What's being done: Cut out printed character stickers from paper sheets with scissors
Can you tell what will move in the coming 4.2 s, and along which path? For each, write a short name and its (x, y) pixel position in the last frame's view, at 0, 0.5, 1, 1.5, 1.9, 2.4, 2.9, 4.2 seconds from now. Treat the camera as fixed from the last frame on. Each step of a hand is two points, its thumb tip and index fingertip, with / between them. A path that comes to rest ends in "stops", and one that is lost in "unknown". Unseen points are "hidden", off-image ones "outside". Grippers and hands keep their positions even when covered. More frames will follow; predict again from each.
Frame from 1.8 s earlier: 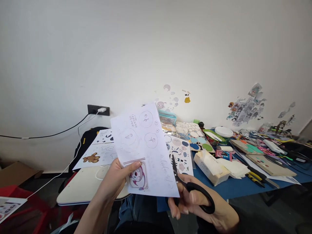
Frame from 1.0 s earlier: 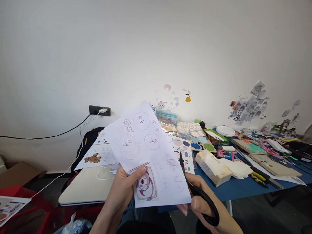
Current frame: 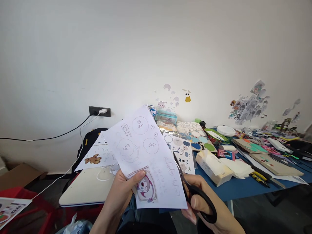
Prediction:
black-handled scissors: (192, 191) (190, 198) (188, 193) (188, 196) (187, 193) (186, 191) (185, 188) (184, 179)
paper sheet with pink character print: (146, 160) (149, 164) (151, 169) (150, 171) (151, 173) (152, 172) (151, 172) (150, 174)
left hand: (145, 168)/(142, 155) (143, 165)/(143, 156) (146, 164)/(146, 158) (142, 165)/(144, 154) (145, 164)/(147, 159) (145, 164)/(146, 159) (145, 165)/(146, 159) (146, 169)/(148, 163)
right hand: (190, 201)/(183, 206) (189, 213)/(177, 211) (186, 200)/(180, 208) (185, 209)/(175, 209) (185, 202)/(177, 207) (179, 199)/(168, 195) (180, 197)/(168, 193) (178, 183)/(171, 184)

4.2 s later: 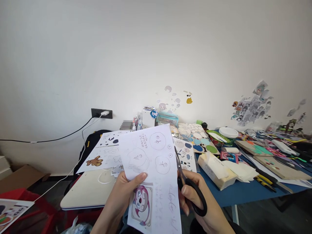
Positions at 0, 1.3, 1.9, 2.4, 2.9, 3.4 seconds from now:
black-handled scissors: (186, 183) (185, 178) (188, 167) (187, 174) stops
paper sheet with pink character print: (151, 177) (151, 178) (152, 177) (153, 174) (154, 171) (149, 170)
plain white half sheet of paper: hidden hidden hidden hidden (184, 165) (198, 151)
left hand: (148, 172)/(149, 166) (148, 173)/(149, 166) (145, 171)/(148, 164) (149, 173)/(151, 165) (148, 171)/(150, 168) (143, 166)/(144, 163)
right hand: (180, 187)/(172, 189) (177, 179)/(171, 184) (189, 170)/(189, 168) (183, 152)/(175, 152) (182, 148)/(178, 151) (211, 155)/(213, 148)

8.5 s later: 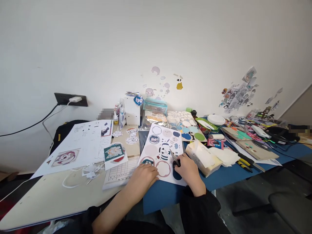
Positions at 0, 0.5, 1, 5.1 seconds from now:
black-handled scissors: (176, 161) (205, 175) (203, 182) hidden
sticker sheet with round frames and teal shapes: (163, 153) (163, 152) (163, 153) (78, 148)
left hand: (157, 176)/(158, 179) (155, 174)/(157, 179) (159, 176)/(161, 178) (74, 143)/(64, 143)
right hand: (179, 166)/(177, 163) (202, 172)/(205, 169) (195, 175)/(193, 175) unknown

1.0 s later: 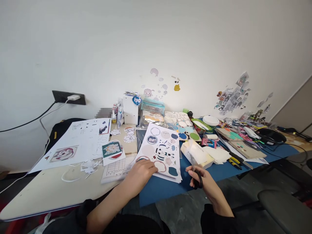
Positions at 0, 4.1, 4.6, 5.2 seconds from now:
black-handled scissors: (196, 177) hidden (188, 161) (183, 172)
sticker sheet with round frames and teal shapes: (160, 151) (77, 144) stops
left hand: (155, 171)/(157, 173) (72, 140)/(62, 139) unknown

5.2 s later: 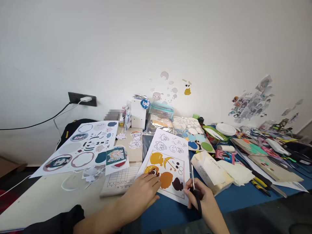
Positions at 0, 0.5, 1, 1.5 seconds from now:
black-handled scissors: (195, 193) (203, 196) (212, 199) (200, 191)
sticker sheet with yellow and orange character: (167, 165) (168, 165) (168, 169) (168, 175)
left hand: (161, 194)/(163, 189) (158, 188)/(162, 189) (165, 192)/(169, 197) (155, 205)/(162, 207)
right hand: (184, 188)/(187, 188) (191, 189)/(193, 189) (200, 191)/(202, 193) (190, 186)/(197, 185)

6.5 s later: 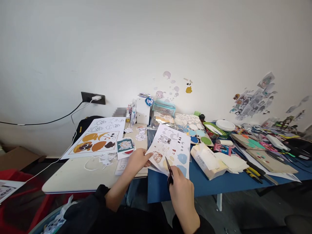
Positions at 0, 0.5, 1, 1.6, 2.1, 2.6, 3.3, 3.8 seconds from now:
black-handled scissors: (170, 173) (187, 179) (201, 172) (183, 164) (183, 167) (184, 175) stops
sticker sheet with blue and beige shapes: (171, 151) (171, 155) (165, 152) (148, 160) (140, 181) (130, 196) (170, 166) (172, 166)
left hand: (152, 152)/(150, 158) (152, 150)/(154, 151) (137, 135)/(137, 136) (162, 103)/(159, 107) (113, 108)/(109, 115) (147, 140)/(146, 148) (161, 139)/(158, 134) (160, 139)/(161, 146)
right hand: (177, 178)/(170, 171) (183, 178)/(184, 178) (197, 164)/(195, 159) (182, 152)/(184, 157) (176, 150)/(162, 152) (146, 157)/(144, 166) (178, 159)/(180, 152) (181, 160)/(182, 155)

